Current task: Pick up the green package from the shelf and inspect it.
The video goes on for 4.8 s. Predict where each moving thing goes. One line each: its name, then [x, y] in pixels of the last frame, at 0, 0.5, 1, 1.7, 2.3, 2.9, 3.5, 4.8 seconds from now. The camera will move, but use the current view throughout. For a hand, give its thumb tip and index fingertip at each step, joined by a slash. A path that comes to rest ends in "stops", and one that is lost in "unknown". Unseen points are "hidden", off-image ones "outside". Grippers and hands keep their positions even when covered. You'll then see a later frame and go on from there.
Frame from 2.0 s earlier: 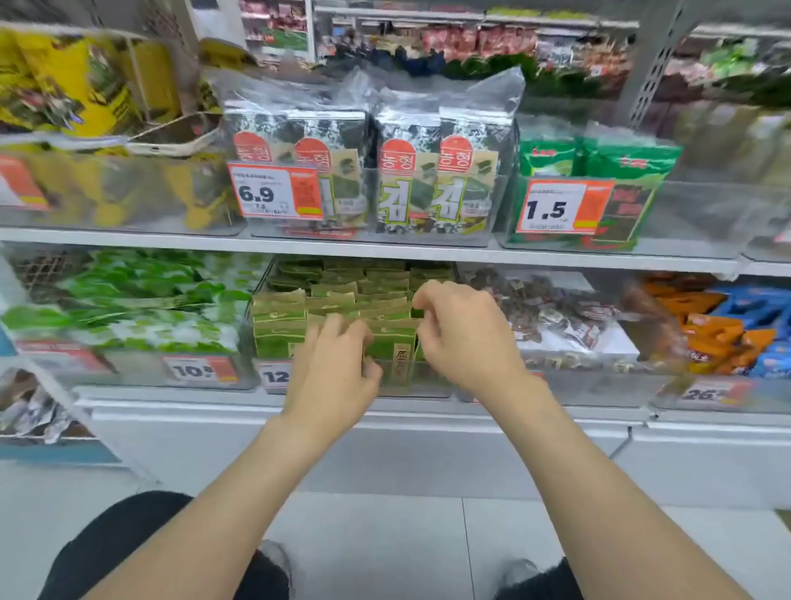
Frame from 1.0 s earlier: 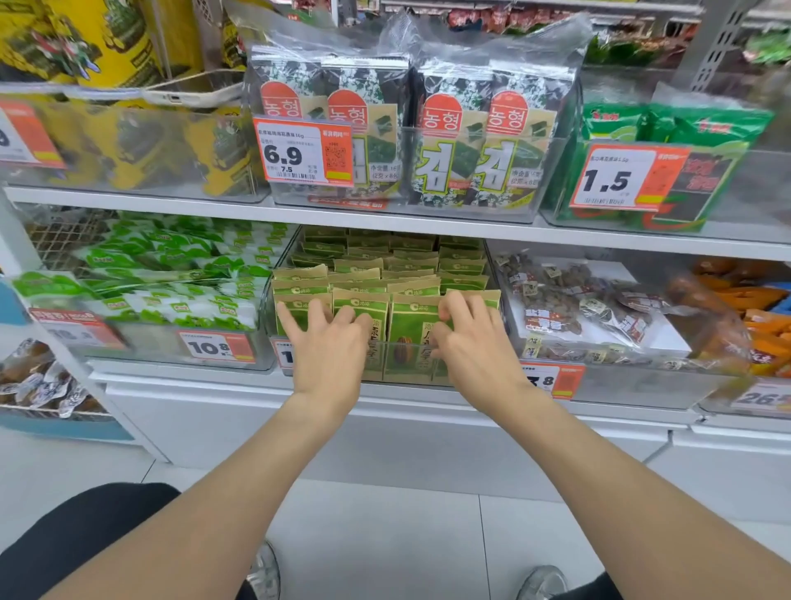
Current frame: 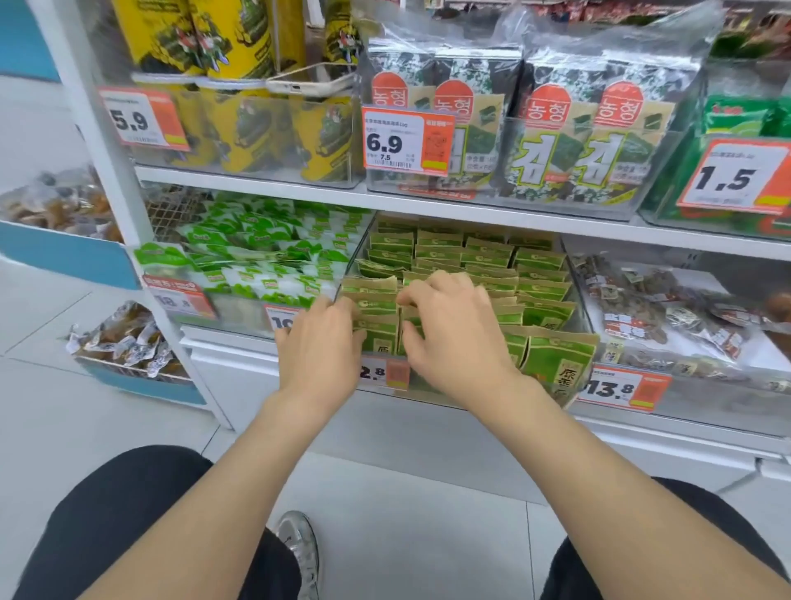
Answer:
green sunflower seed packet: [374, 343] [366, 283] [396, 352] [405, 306] [426, 253] [404, 264] [400, 260] [432, 320]
left hand: [357, 328]/[353, 315] [348, 238]/[348, 227] [406, 279]/[393, 295] [373, 252]/[390, 260] [434, 313]/[422, 261] [402, 317]/[397, 269] [382, 268]/[386, 275] [405, 276]/[413, 281]
right hand: [408, 318]/[400, 297] [391, 259]/[399, 239] [416, 290]/[406, 286] [409, 319]/[416, 305] [430, 267]/[442, 305] [424, 309]/[423, 298] [443, 303]/[430, 276] [434, 278]/[439, 275]

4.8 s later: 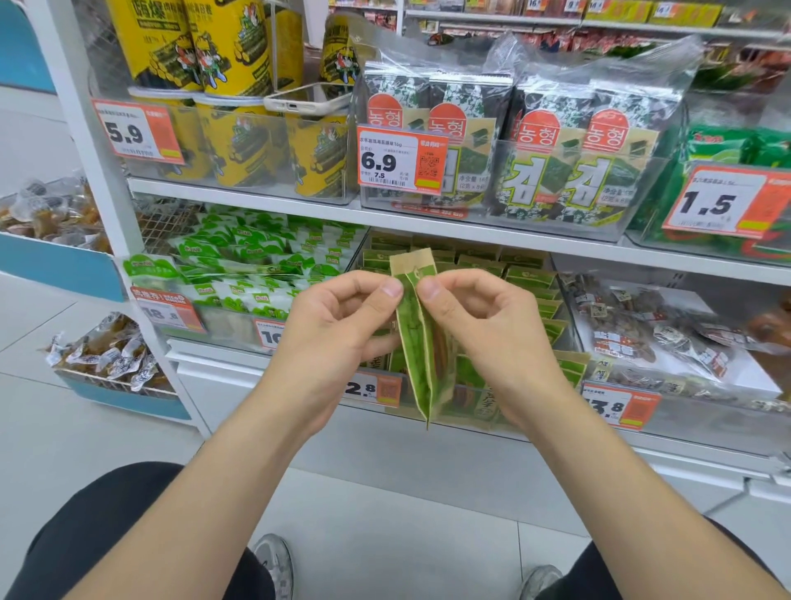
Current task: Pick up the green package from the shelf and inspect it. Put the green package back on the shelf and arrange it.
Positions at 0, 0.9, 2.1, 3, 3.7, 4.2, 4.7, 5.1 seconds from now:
green sunflower seed packet: [423, 336] [403, 283] [409, 265] [417, 291] [417, 310] [360, 347] [368, 360] [368, 360]
green sunflower seed packet: hidden hidden hidden hidden hidden hidden [357, 309] [348, 251]
left hand: [396, 292]/[404, 297] [377, 278]/[384, 269] [387, 305]/[391, 270] [393, 308]/[415, 306] [327, 340]/[339, 319] [338, 300]/[341, 301] [340, 299]/[341, 301] [297, 207]/[305, 204]
right hand: [425, 295]/[430, 291] [404, 306]/[423, 299] [423, 309]/[422, 317] [432, 293]/[437, 285] [422, 286]/[431, 282] [346, 322]/[356, 303] [360, 326]/[354, 320] [380, 280]/[383, 248]

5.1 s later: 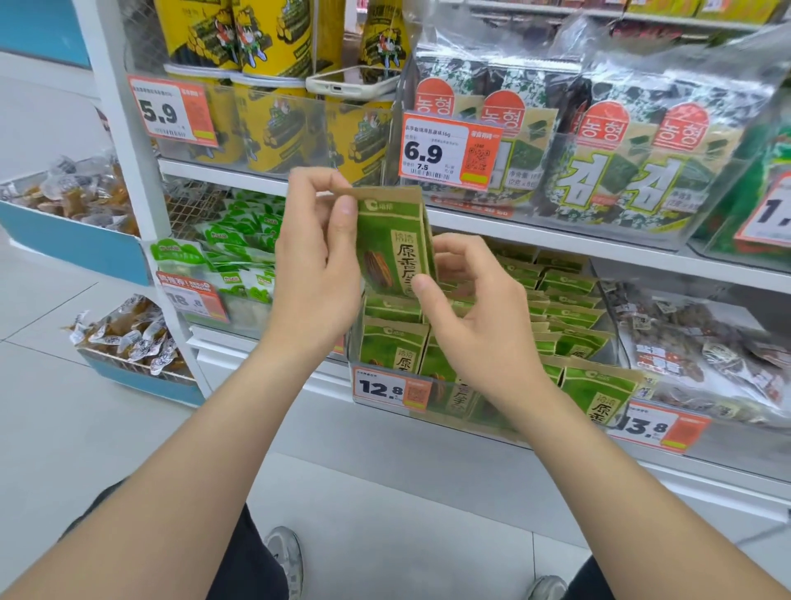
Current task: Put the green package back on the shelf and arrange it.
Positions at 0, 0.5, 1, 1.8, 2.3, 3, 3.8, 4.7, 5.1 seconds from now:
green sunflower seed packet: [391, 247] [460, 319] [471, 332] [479, 246] [478, 252] [447, 317] [485, 327] [478, 247] [485, 249]
left hand: [341, 199]/[348, 196] [457, 256]/[460, 254] [468, 275]/[465, 284] [483, 294]/[462, 261] [465, 280]/[448, 247] [423, 263]/[442, 268] [462, 276]/[466, 274] [487, 289]/[463, 265] [469, 300]/[464, 255]
right hand: [422, 280]/[426, 247] [472, 271]/[463, 271] [483, 277]/[470, 292] [493, 280]/[478, 298] [494, 283]/[481, 302] [474, 299]/[465, 294] [491, 267]/[466, 270] [488, 277]/[491, 307] [494, 280]/[486, 304]

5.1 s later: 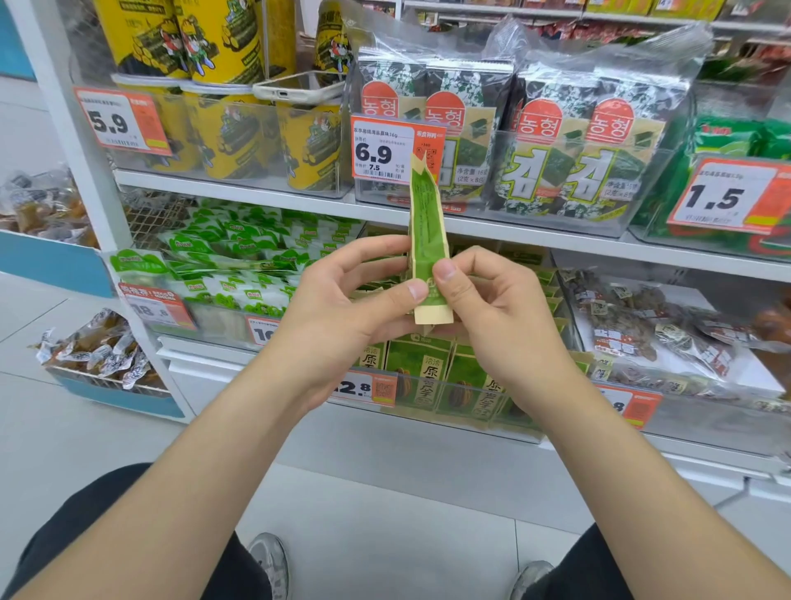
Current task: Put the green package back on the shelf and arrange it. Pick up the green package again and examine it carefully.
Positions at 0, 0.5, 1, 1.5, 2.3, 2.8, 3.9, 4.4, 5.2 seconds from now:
green sunflower seed packet: [428, 242] [445, 271] [434, 303] [402, 255] [350, 320] [360, 329] [360, 329] hidden hidden
green sunflower seed packet: hidden hidden hidden hidden hidden [360, 303] [409, 245] [412, 313] [416, 308]
left hand: [417, 293]/[412, 250] [425, 320]/[429, 285] [387, 303]/[413, 287] [328, 329]/[343, 320] [327, 331]/[333, 333] [343, 339]/[344, 320] [337, 261]/[353, 241] [403, 252]/[436, 253] [423, 239]/[433, 261]
right hand: [441, 272]/[435, 296] [420, 275]/[498, 209] [489, 242]/[469, 261] [426, 249]/[431, 231] [365, 295]/[343, 292] [358, 303]/[362, 287] [444, 215]/[449, 203] [431, 229]/[417, 224] [443, 231]/[439, 242]

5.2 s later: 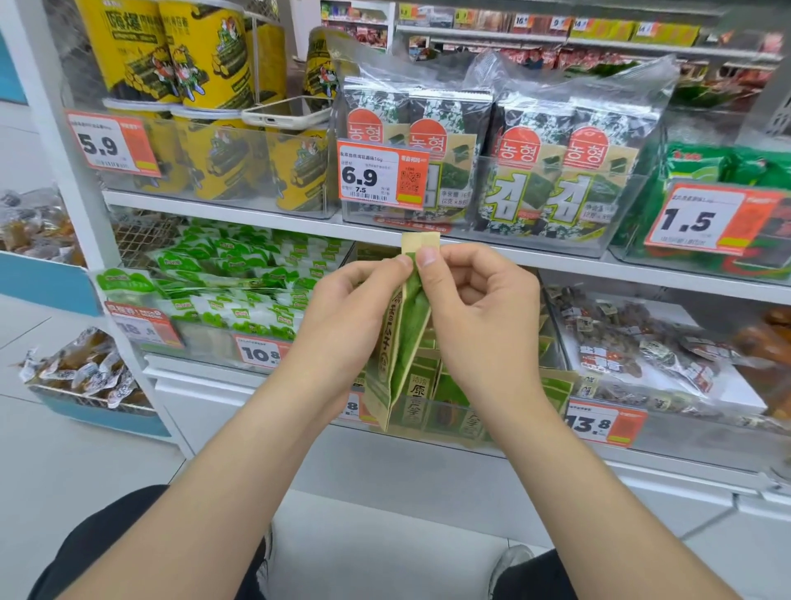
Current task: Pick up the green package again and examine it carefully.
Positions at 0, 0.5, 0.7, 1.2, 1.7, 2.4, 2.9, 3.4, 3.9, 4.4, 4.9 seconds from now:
green sunflower seed packet: [400, 329] [408, 292] [411, 281] [403, 275] [389, 270] [375, 276] [373, 284] [420, 327] [412, 346] [381, 332] [406, 270]
left hand: [406, 261]/[417, 283] [414, 277]/[413, 274] [415, 310]/[397, 278] [394, 294]/[410, 280] [373, 288]/[387, 267] [375, 272]/[380, 282] [365, 263]/[366, 278] [382, 267]/[406, 274] [381, 273]/[391, 277] [348, 260]/[358, 268] [408, 296]/[397, 261]
right hand: [425, 255]/[422, 265] [410, 277]/[417, 291] [420, 253]/[422, 289] [418, 278]/[417, 302] [403, 318]/[407, 309] [417, 306]/[409, 306] [401, 316]/[408, 316] [451, 260]/[421, 291] [407, 267]/[394, 295] [371, 319]/[400, 308] [417, 276]/[421, 296]

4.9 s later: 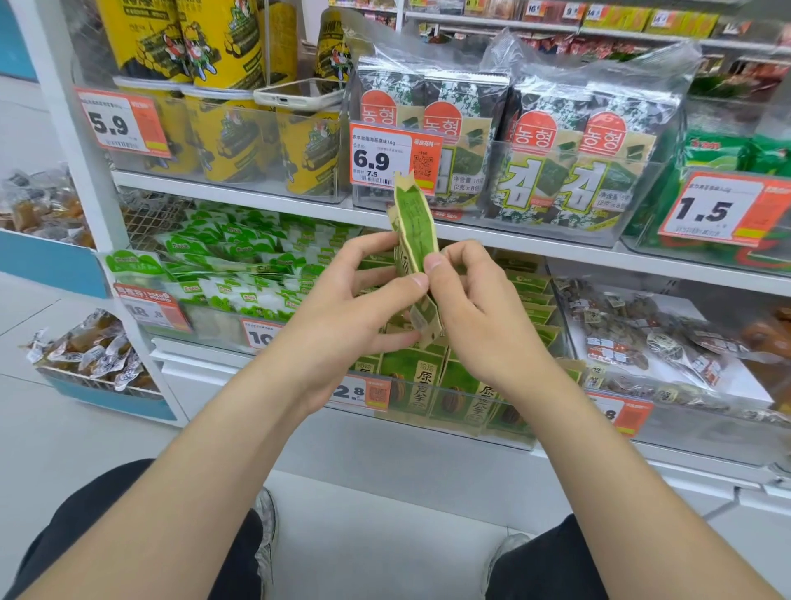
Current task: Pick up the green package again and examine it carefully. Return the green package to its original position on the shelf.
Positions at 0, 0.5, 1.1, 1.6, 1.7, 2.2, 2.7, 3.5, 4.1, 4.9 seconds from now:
green sunflower seed packet: [418, 254] [401, 259] [402, 264] [407, 261] [407, 261] [420, 303] [410, 252] [342, 318] hidden hidden
left hand: [419, 280]/[408, 245] [412, 285]/[395, 238] [389, 294]/[387, 244] [401, 287]/[393, 250] [397, 291]/[401, 253] [385, 329]/[420, 314] [324, 284]/[327, 286] [324, 340]/[333, 338] [330, 342]/[334, 340] [339, 345]/[330, 343]
right hand: [428, 260]/[431, 281] [416, 262]/[415, 313] [431, 278]/[427, 303] [433, 286]/[420, 307] [434, 275]/[413, 300] [405, 272]/[438, 246] [432, 235]/[431, 230] [346, 304]/[340, 295] [351, 320]/[346, 323] [386, 271]/[373, 260]

